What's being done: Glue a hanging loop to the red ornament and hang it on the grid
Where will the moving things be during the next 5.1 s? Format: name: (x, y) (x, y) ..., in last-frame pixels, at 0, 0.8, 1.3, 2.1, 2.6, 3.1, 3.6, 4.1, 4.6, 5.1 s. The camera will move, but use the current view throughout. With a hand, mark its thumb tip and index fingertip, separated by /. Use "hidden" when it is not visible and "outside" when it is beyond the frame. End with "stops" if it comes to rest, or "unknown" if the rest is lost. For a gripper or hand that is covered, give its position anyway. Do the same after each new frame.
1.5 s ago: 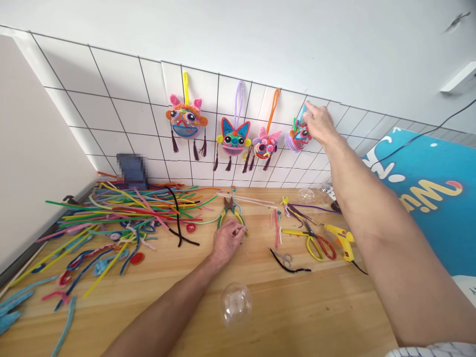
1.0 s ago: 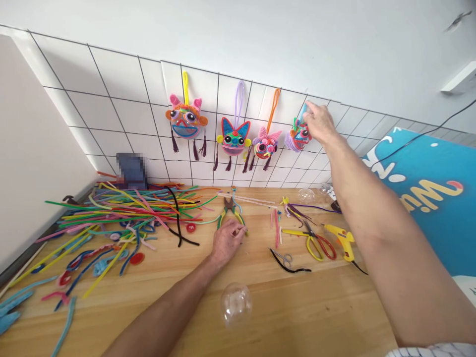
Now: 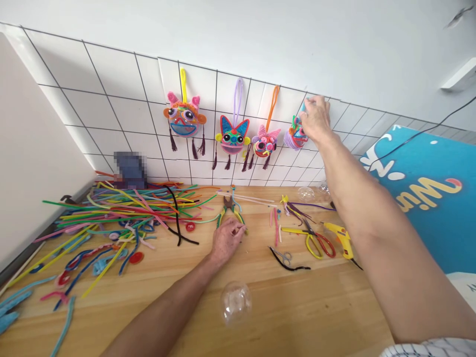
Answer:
right hand: (299, 106)/(301, 103) (300, 111)/(302, 99) (292, 110)/(299, 104) (292, 107)/(302, 102) (290, 105)/(304, 100) (289, 96)/(302, 94) (294, 96)/(304, 96) stops

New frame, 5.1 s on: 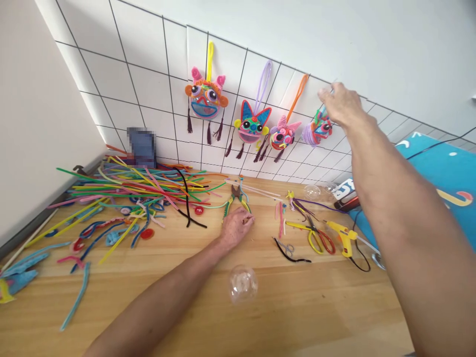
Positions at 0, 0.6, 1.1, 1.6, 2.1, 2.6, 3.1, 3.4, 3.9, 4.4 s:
right hand: (320, 91)/(334, 89) (313, 102)/(323, 94) (312, 104)/(321, 96) (333, 103)/(334, 99) (282, 227)/(275, 227) (274, 240)/(274, 249) (274, 241)/(274, 245) (277, 242)/(283, 255) (276, 240)/(275, 243) (323, 149)/(311, 159)

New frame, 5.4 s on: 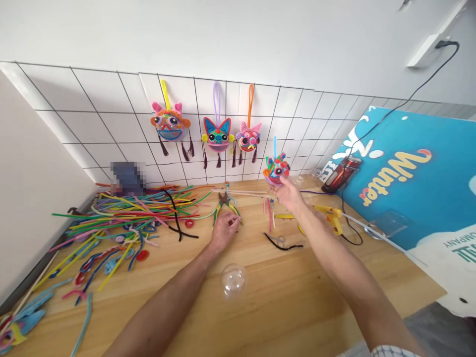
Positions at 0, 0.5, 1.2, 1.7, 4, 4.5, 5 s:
red pipe-cleaner face ornament with blue loop: (277, 172) (266, 208) (256, 218) (258, 221) (318, 184) (316, 184) (313, 183)
left hand: (239, 218)/(241, 222) (248, 224)/(246, 218) (254, 233)/(251, 220) (256, 237)/(253, 221) (251, 230)/(252, 227) stops
right hand: (279, 176)/(277, 173) (264, 219)/(267, 208) (269, 219)/(262, 216) (269, 216)/(264, 218) (323, 167)/(325, 172) unknown

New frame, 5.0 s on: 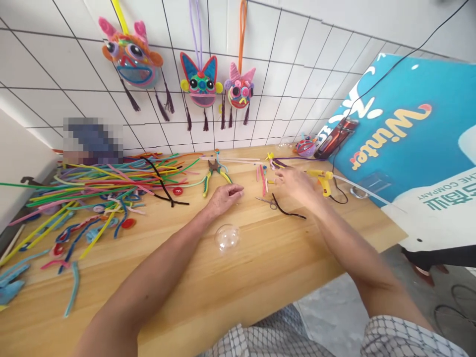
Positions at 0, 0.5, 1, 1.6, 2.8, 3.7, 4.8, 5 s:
clear plastic ball: (227, 238) (227, 238) (227, 238) (227, 238) (227, 238) (227, 238) (227, 225) (228, 221)
dark purple tassel: hidden hidden (214, 230) (203, 229) hidden hidden hidden hidden
left hand: (243, 192)/(244, 190) (245, 186)/(242, 185) (252, 155)/(243, 170) (190, 221)/(190, 220) (207, 209)/(201, 217) (221, 162)/(236, 149) (243, 251)/(225, 204) (242, 247)/(227, 204)
right hand: (275, 177)/(273, 179) (256, 213)/(253, 200) (224, 184)/(213, 183) (262, 193)/(260, 193) (300, 161)/(297, 155) (197, 175)/(172, 185) (232, 236)/(228, 211) (232, 234)/(231, 207)

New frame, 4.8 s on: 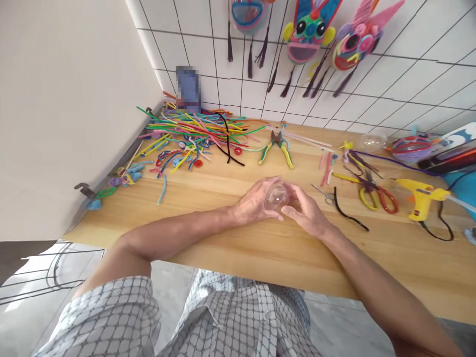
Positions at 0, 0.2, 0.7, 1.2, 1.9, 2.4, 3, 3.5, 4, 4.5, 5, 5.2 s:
left hand: (285, 225)/(281, 176) (285, 221)/(283, 176) (281, 212)/(283, 180) (277, 198)/(280, 182) (277, 197)/(281, 187) (282, 206)/(285, 182) (287, 217)/(295, 192) (287, 217)/(292, 190) (278, 205)/(281, 183) (278, 203)/(281, 182) (281, 207)/(277, 178) (282, 209)/(279, 179)
right hand: (280, 206)/(281, 184) (279, 206)/(286, 181) (277, 208)/(285, 181) (276, 206)/(278, 183) (272, 208)/(282, 178) (287, 200)/(283, 183) (286, 203)/(280, 206) (284, 211)/(275, 200) (299, 190)/(295, 183) unknown

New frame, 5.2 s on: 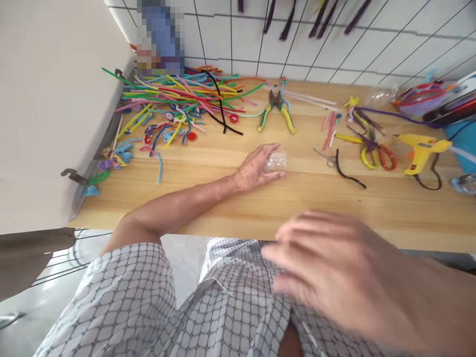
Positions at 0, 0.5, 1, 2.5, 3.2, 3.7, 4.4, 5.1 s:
clear plastic ball: (276, 163) (283, 156) (276, 149) (277, 155) stops
yellow hot glue gun: (422, 149) (422, 149) (422, 149) (422, 149) (429, 145) (456, 124) (382, 111) (362, 129)
short black pipe cleaner: (345, 176) (345, 176) (342, 165) (325, 121) stops
left hand: (285, 176)/(282, 146) (282, 210)/(302, 174) (277, 166)/(284, 151) (279, 167)/(275, 144) (278, 169)/(277, 146) (276, 168)/(275, 147) (279, 170)/(276, 146) (281, 171)/(276, 138)
right hand: (268, 272)/(266, 265) (257, 199)/(255, 197) (348, 171)/(350, 179) (276, 171)/(279, 146) (417, 160)/(433, 163) (431, 139)/(429, 139) (359, 116)/(360, 131) (334, 135)/(339, 139)

